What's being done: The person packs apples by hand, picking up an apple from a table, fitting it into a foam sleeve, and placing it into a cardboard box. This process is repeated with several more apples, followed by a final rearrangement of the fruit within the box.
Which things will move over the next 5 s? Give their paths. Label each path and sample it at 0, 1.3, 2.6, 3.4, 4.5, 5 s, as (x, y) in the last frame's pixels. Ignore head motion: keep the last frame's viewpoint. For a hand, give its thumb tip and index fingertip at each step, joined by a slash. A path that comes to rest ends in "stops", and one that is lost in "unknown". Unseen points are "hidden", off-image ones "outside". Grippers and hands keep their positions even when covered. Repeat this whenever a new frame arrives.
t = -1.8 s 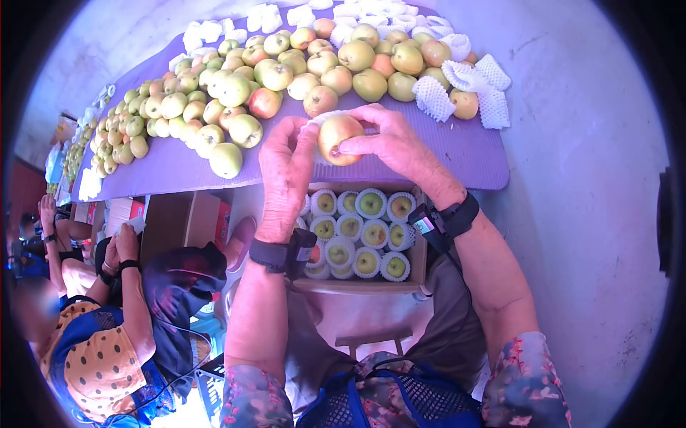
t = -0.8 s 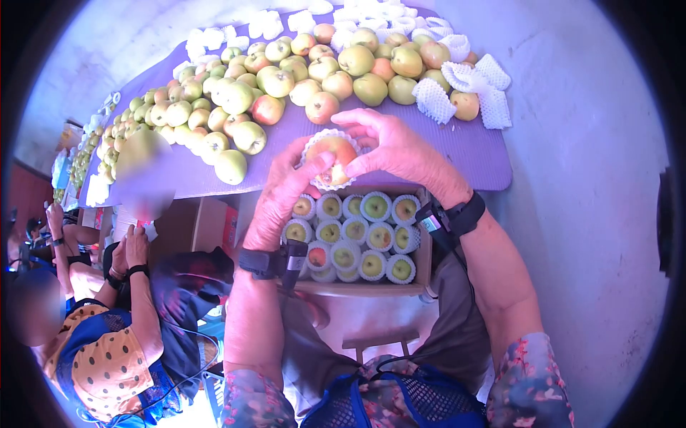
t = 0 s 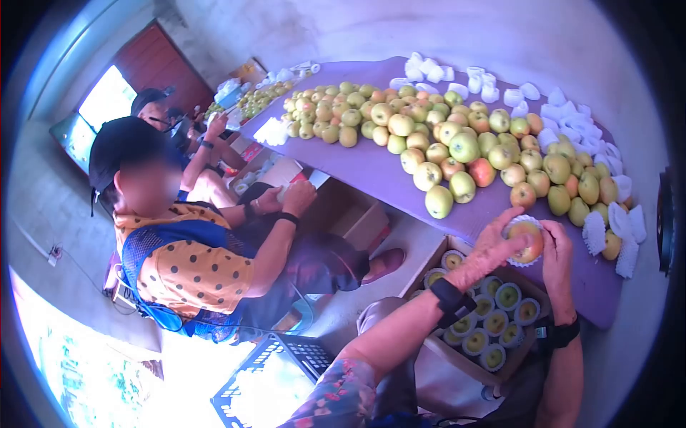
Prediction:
red-blushed yellow apple: (523, 241) (525, 232) (535, 241) (534, 238) (529, 259) (533, 236)
white foam net sleeve: (523, 242) (528, 233) (535, 243) (534, 239) (528, 259) (531, 238)
left hand: (530, 242)/(521, 214) (528, 233)/(515, 207) (523, 224)/(523, 236) (519, 224)/(515, 229) (538, 256)/(531, 241) (527, 229)/(525, 214)
right hand: (547, 231)/(542, 226) (549, 228)/(546, 220) (537, 241)/(542, 221) (542, 241)/(545, 217) (524, 266)/(533, 223) (531, 268)/(554, 214)

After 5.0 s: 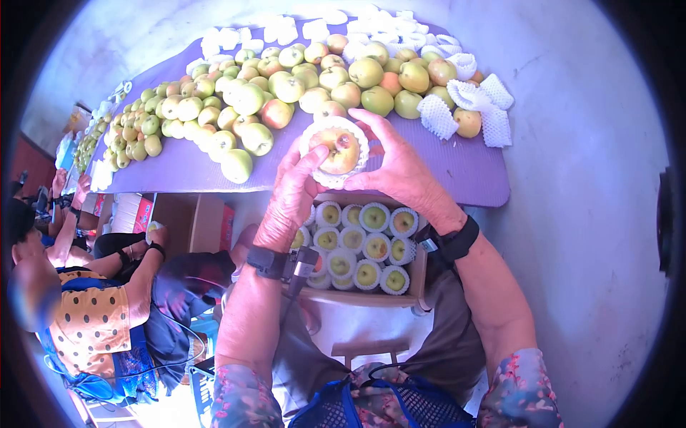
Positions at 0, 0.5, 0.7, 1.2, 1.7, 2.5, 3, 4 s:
red-blushed yellow apple: (334, 150) (346, 156) (349, 153) (354, 169) (339, 180) (321, 230) hidden hidden
white foam net sleeve: (333, 153) (342, 158) (342, 156) (349, 171) (337, 183) (323, 230) hidden hidden
left hand: (320, 146)/(323, 131) (335, 150)/(341, 137) (332, 148)/(341, 139) (339, 177)/(338, 169) (316, 171)/(327, 159) (331, 224)/(319, 213) (360, 217)/(346, 196) (349, 223)/(346, 197)
right hand: (344, 185)/(352, 114) (341, 193)/(345, 116) (342, 187)/(345, 122) (347, 192)/(348, 142) (339, 206)/(332, 152) (361, 200)/(343, 166) (381, 202)/(364, 186) (380, 203)/(374, 192)

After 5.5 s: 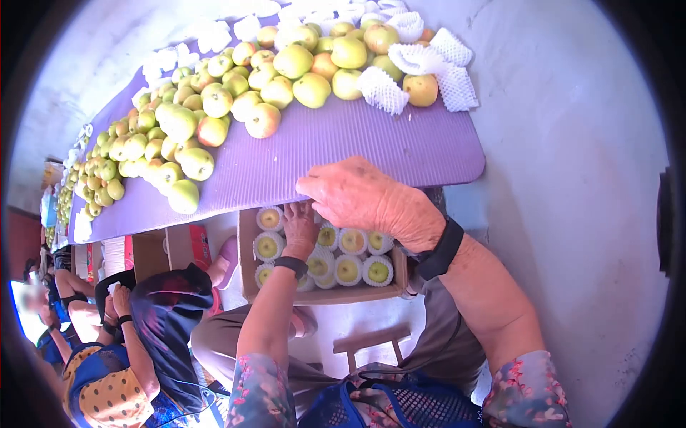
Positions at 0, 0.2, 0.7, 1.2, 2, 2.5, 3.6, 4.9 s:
white foam net sleeve: (383, 91) (383, 91) (383, 91) (375, 88) (287, 152) (269, 181) (281, 171) (273, 187)
left hand: (318, 221)/(310, 196) (322, 226)/(311, 199) (308, 245)/(311, 243) (279, 192)/(286, 184) (230, 168)/(243, 168) (249, 179)/(252, 178) (255, 188)/(245, 190) (250, 180)/(244, 168)
right hand: (319, 200)/(319, 193) (311, 198)/(310, 192) (296, 186)/(290, 178) (375, 103)/(382, 74) (288, 150)/(288, 138) (269, 183)/(257, 182) (291, 153)/(286, 137) (283, 168)/(277, 165)

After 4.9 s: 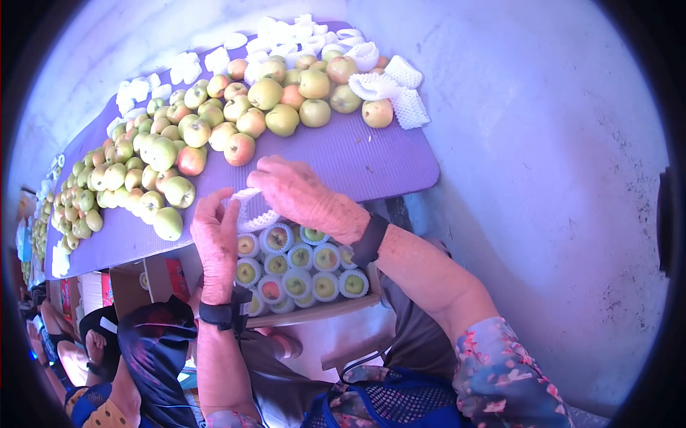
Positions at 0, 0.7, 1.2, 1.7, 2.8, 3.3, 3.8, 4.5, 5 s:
large green apple: (265, 93) (265, 93) (265, 93) (260, 93) (273, 143) (256, 173) (246, 202) (250, 204) (229, 199)
white foam net sleeve: (255, 210) (256, 209) (249, 206) (239, 201) (227, 190) (243, 200) (224, 188) (243, 205) (226, 199)
left hand: (235, 203)/(229, 193) (236, 203)/(230, 193) (227, 199)/(221, 193) (216, 196)/(211, 196) (207, 202)/(195, 178) (227, 196)/(217, 193) (222, 194)/(219, 192) (244, 205)/(225, 192) (209, 200)/(212, 179)
right hand: (265, 190)/(261, 188) (272, 175)/(272, 159) (285, 173)/(282, 160) (254, 105)/(261, 79) (274, 143)/(261, 129) (253, 198)/(243, 152) (245, 220)/(235, 184) (249, 226)/(235, 190) (246, 195)/(245, 168)

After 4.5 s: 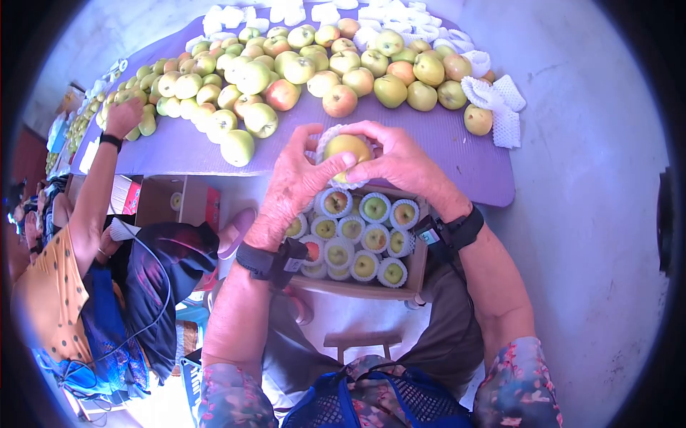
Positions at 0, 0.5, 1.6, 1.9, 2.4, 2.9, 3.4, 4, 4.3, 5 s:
large green apple: (346, 156) (329, 142) (346, 140) (343, 148) (351, 150) (351, 163) (357, 159) (333, 140) (337, 149) (333, 158)
white foam net sleeve: (344, 154) (332, 141) (346, 140) (343, 147) (351, 149) (353, 163) (356, 157) (331, 142) (335, 151) (332, 160)
left hand: (350, 154)/(324, 134) (320, 133)/(317, 116) (322, 129)/(322, 126) (312, 133)/(313, 138) (318, 134)/(315, 135) (330, 142)/(326, 137) (352, 149)/(340, 140) (330, 134)/(326, 128) (334, 142)/(332, 133) (337, 154)/(334, 142)
right hand: (347, 176)/(339, 136) (362, 144)/(364, 118) (342, 159)/(351, 113) (341, 162)/(348, 117) (352, 154)/(350, 122) (352, 171)/(348, 125) (355, 169)/(352, 117) (358, 147)/(354, 128) (361, 138)/(355, 130) (359, 161)/(360, 111)

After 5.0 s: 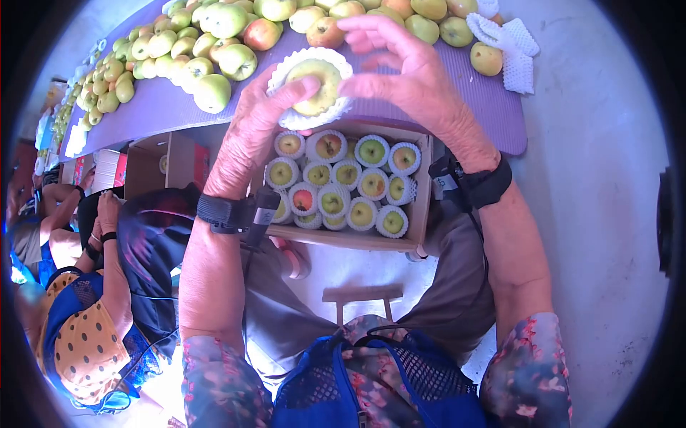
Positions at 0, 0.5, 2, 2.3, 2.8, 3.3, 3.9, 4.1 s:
large green apple: (312, 87) (327, 92) (306, 117) (304, 119) (303, 132) (285, 144) hidden hidden
white foam net sleeve: (310, 89) (320, 96) (315, 128) (319, 136) (309, 139) (302, 149) hidden hidden
left hand: (312, 78)/(314, 70) (319, 77)/(323, 70) (335, 124)/(298, 89) (334, 129)/(313, 102) (334, 146)/(302, 110) (313, 166)/(294, 126) (297, 159)/(293, 120) (298, 158)/(292, 120)
right hand: (342, 86)/(342, 30) (315, 128)/(301, 41) (297, 129)/(270, 53) (307, 133)/(267, 75) (307, 153)/(274, 96) (322, 126)/(321, 43) (375, 127)/(381, 112) (378, 133)/(379, 111)

